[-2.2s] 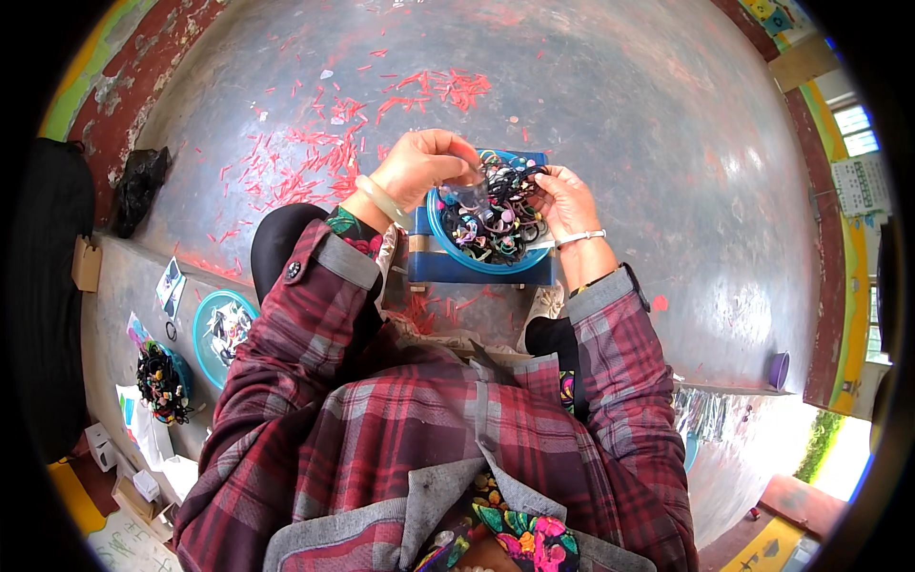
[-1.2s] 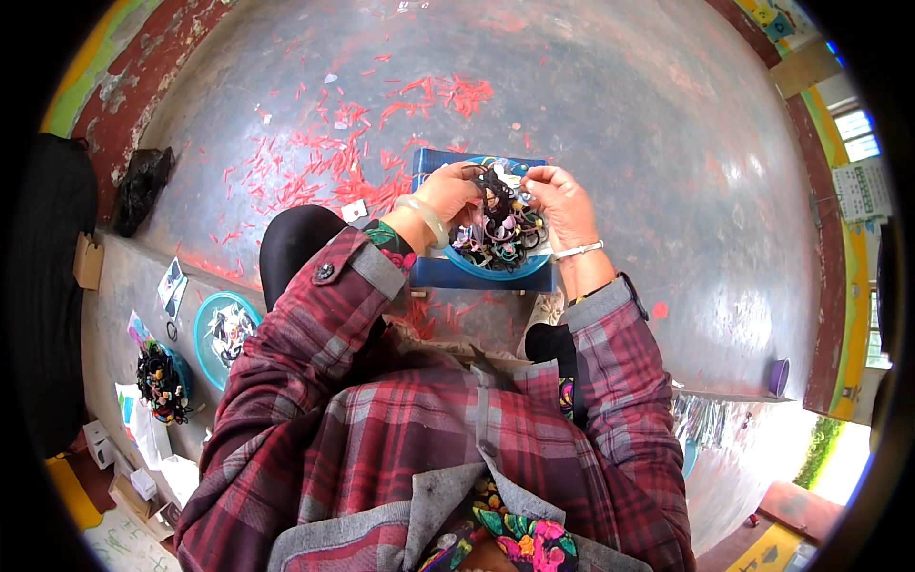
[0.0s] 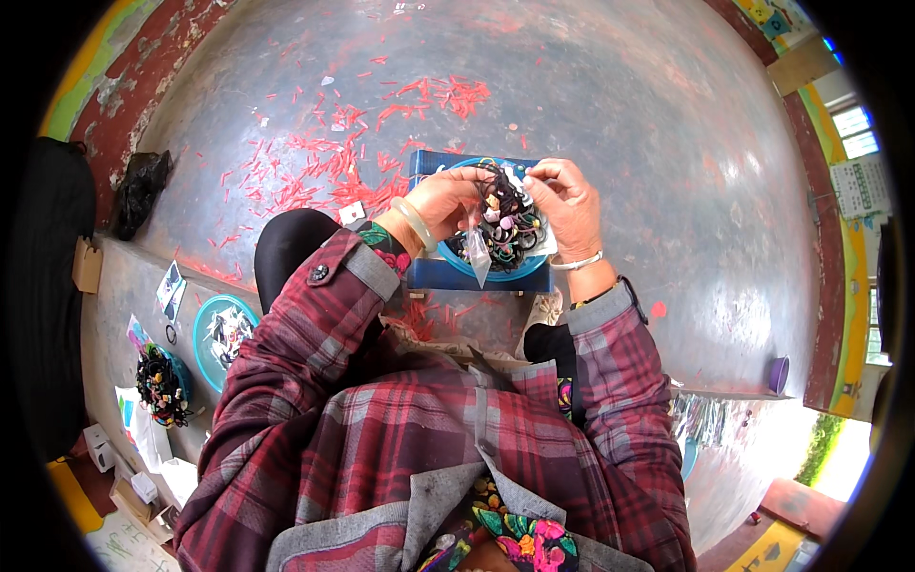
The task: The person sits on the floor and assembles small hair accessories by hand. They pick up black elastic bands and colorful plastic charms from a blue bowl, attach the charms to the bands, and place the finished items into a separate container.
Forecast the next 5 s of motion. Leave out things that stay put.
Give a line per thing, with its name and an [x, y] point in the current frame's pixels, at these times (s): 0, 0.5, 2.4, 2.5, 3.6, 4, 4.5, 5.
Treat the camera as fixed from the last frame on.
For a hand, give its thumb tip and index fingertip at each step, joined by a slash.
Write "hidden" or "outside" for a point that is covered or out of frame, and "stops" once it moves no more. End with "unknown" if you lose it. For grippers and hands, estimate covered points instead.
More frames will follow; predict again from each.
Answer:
small clear plastic bag: [476, 249] [466, 235] [449, 259] [450, 259] [469, 254] [461, 239] [467, 252] [461, 245]
left hand: [484, 192]/[497, 182] [486, 202]/[494, 198] [499, 213]/[500, 211] [499, 211]/[500, 210] [507, 191]/[508, 188] [498, 181]/[501, 178] [501, 191]/[505, 196] [498, 186]/[501, 186]
right hand: [527, 185]/[531, 177] [534, 181]/[536, 177] [543, 186]/[533, 174] [543, 186]/[533, 173] [524, 198]/[516, 195] [519, 205]/[514, 199] [530, 199]/[521, 193] [527, 198]/[522, 202]

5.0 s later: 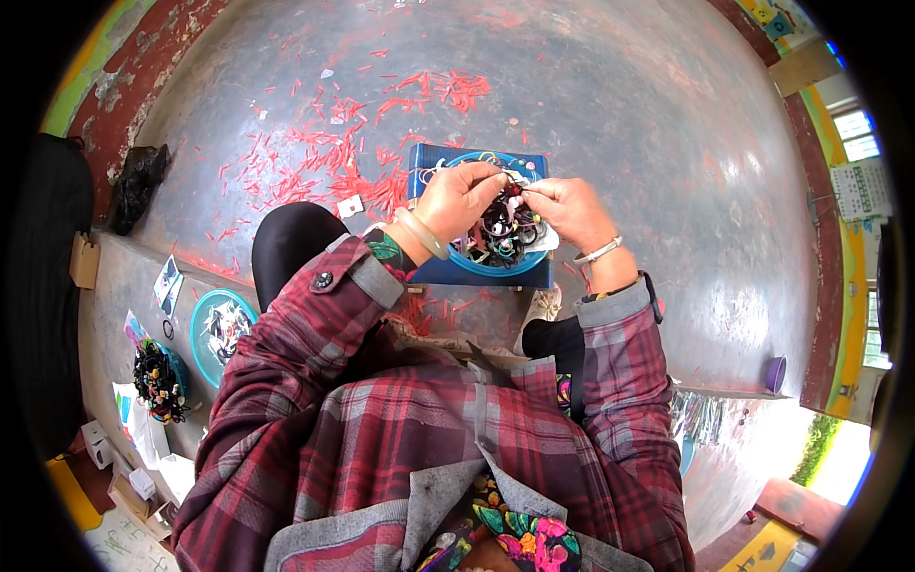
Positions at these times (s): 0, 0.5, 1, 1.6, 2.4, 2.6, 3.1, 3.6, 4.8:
left hand: [499, 181]/[502, 181] [512, 196]/[514, 189] [495, 177]/[496, 174] [503, 190]/[507, 191] [503, 183]/[502, 186] stops
right hand: [528, 194]/[523, 197] [534, 175]/[526, 195] [526, 181]/[520, 191] [531, 188]/[531, 181] [535, 189]/[537, 183] [540, 182]/[543, 177] [543, 180]/[538, 174] [555, 173]/[550, 167] [532, 200]/[523, 171]

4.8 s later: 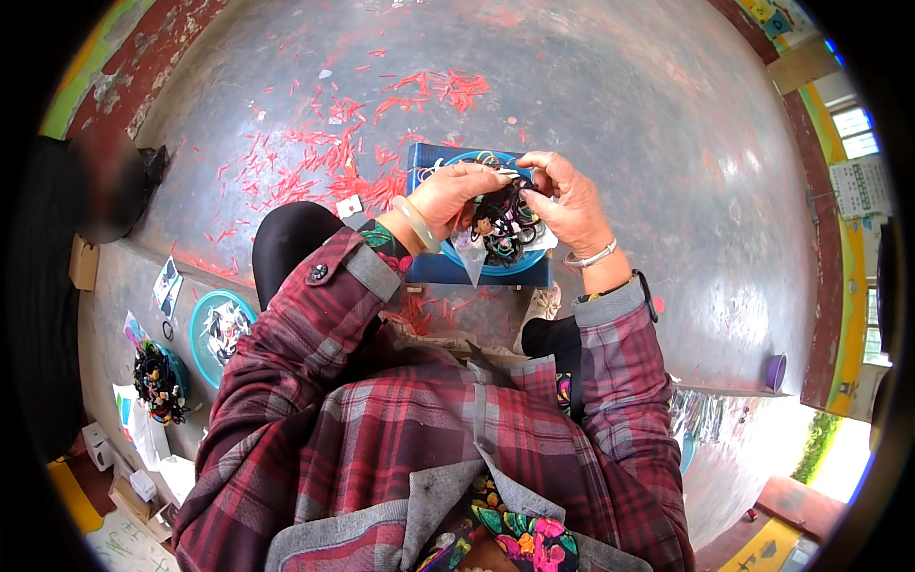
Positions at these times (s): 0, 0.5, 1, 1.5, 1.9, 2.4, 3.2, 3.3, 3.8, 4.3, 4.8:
bunch of black beaded hair ties: [515, 194] [525, 193] [516, 192] [522, 195] [527, 205] [525, 188] [502, 179] [503, 180] [505, 180] [510, 177] [513, 178]
left hand: [499, 180]/[506, 182] [498, 176]/[503, 185] [496, 178]/[499, 184] [507, 196]/[509, 190] [502, 208]/[504, 198] [494, 189]/[498, 187] [482, 167]/[493, 170] [486, 165]/[496, 168] [488, 164]/[494, 165] [487, 164]/[497, 166] [492, 167]/[501, 171]
right hand: [530, 198]/[521, 170] [545, 177]/[538, 165] [517, 194]/[513, 173] [543, 174]/[535, 164] [539, 179]/[537, 178] [548, 173]/[547, 165] [537, 191]/[533, 168] [536, 194]/[529, 173] [544, 192]/[537, 178] [550, 188]/[541, 175] [549, 184]/[543, 161]

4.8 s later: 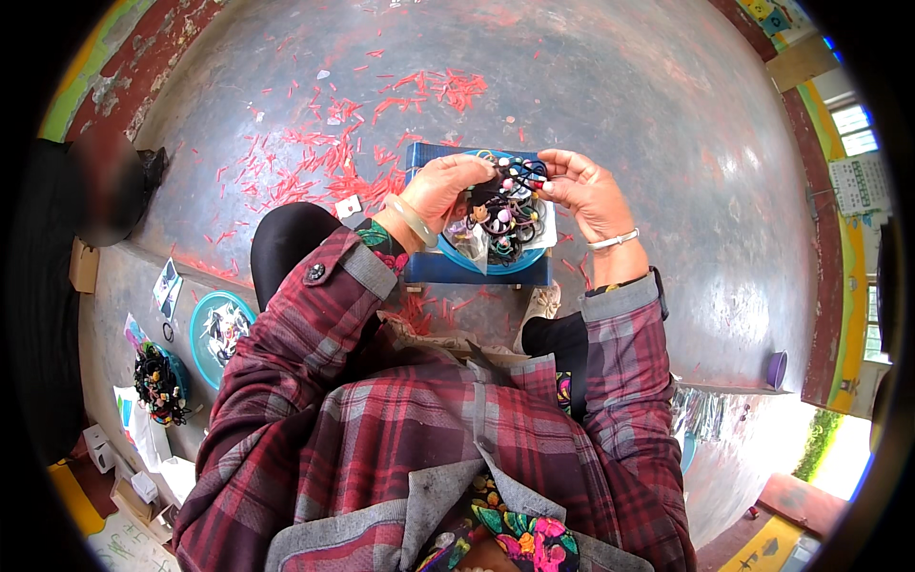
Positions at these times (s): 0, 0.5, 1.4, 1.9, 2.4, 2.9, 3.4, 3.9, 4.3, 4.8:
bunch of black beaded hair ties: [512, 177] [515, 184] [512, 176] [504, 180] [499, 183] [493, 189] [498, 190] [505, 190] [504, 200] [509, 200]
left hand: [490, 166]/[500, 170] [498, 173]/[505, 176] [487, 169]/[492, 169] [491, 170]/[497, 168] [490, 164]/[495, 161] [493, 165]/[498, 164] [494, 168]/[498, 165] [494, 181]/[496, 174] [494, 187]/[500, 186] [503, 189]/[512, 181]
right hand: [548, 183]/[541, 160] [538, 190]/[540, 167] [560, 176]/[552, 170] [522, 183]/[523, 166] [519, 189]/[521, 184] [511, 195]/[506, 179] [509, 184]/[511, 176] [515, 184]/[508, 179] [521, 190]/[510, 188] [524, 189]/[515, 188]

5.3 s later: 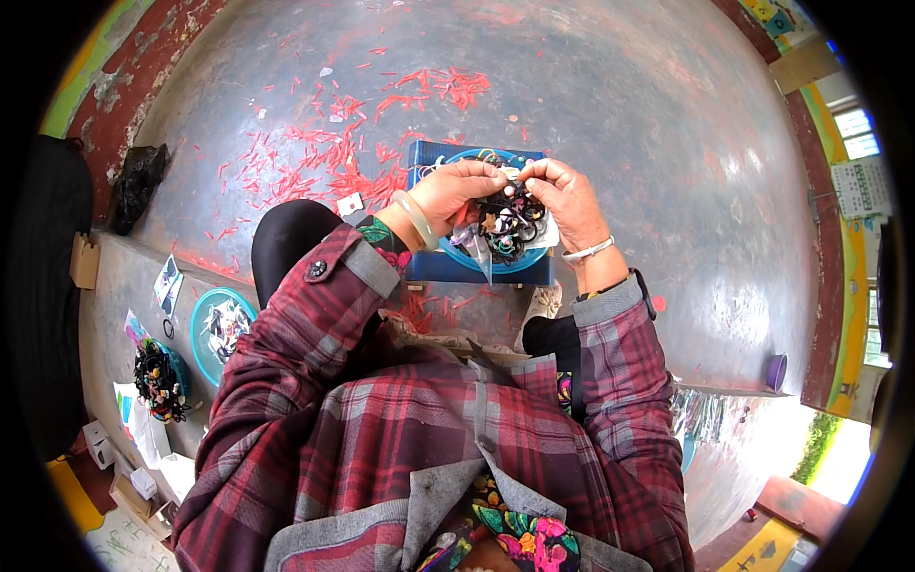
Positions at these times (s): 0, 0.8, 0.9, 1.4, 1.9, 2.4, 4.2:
bunch of black beaded hair ties: [512, 196] [513, 189] [514, 189] [524, 183] [529, 178] [514, 181] [517, 173]
small clear plastic bag: [476, 249] [479, 244] [479, 240] [461, 212] [471, 208] [468, 217] [475, 228]
left hand: [501, 175]/[508, 180] [496, 166]/[504, 171] [494, 165]/[502, 168] [483, 173]/[493, 162] [462, 156]/[473, 144] [484, 161]/[503, 150] [508, 175]/[506, 173]
right hand: [529, 184]/[520, 179] [530, 173]/[530, 168] [533, 171]/[533, 167] [548, 160]/[549, 161] [567, 160]/[564, 160] [538, 190]/[538, 187] [523, 181]/[525, 167]

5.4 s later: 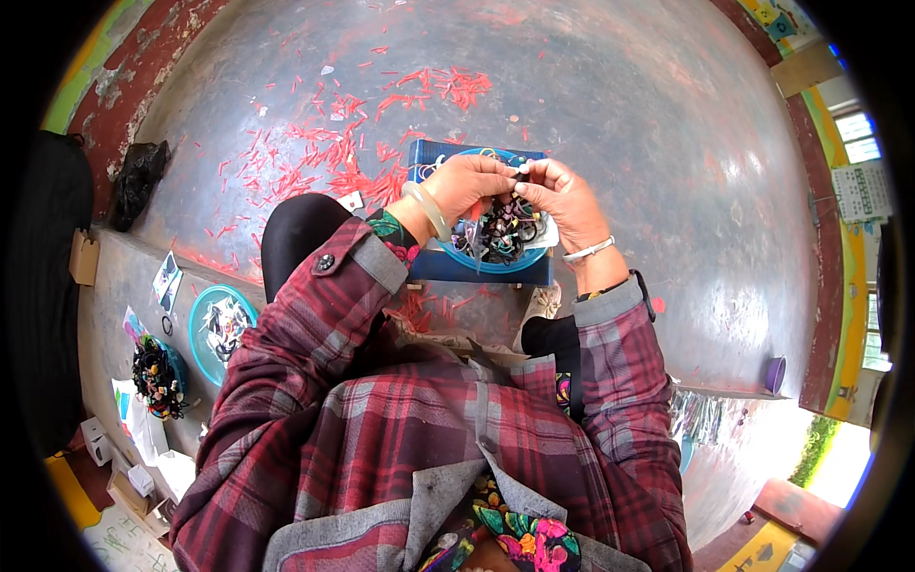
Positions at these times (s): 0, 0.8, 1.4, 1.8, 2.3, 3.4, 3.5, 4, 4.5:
left hand: [512, 182]/[513, 182] [520, 204]/[523, 193] [506, 185]/[518, 180] [504, 178]/[516, 173] [516, 187]/[516, 182] [505, 193]/[508, 187] [499, 181]/[501, 179] [502, 173]/[502, 159] [516, 193]/[517, 179]
right hand: [524, 180]/[522, 171] [551, 159]/[544, 156] [564, 161]/[561, 150] [550, 185]/[544, 160] [524, 195]/[519, 174] [541, 179]/[538, 178] [535, 188]/[533, 186] [523, 190]/[517, 174] [529, 186]/[528, 183]

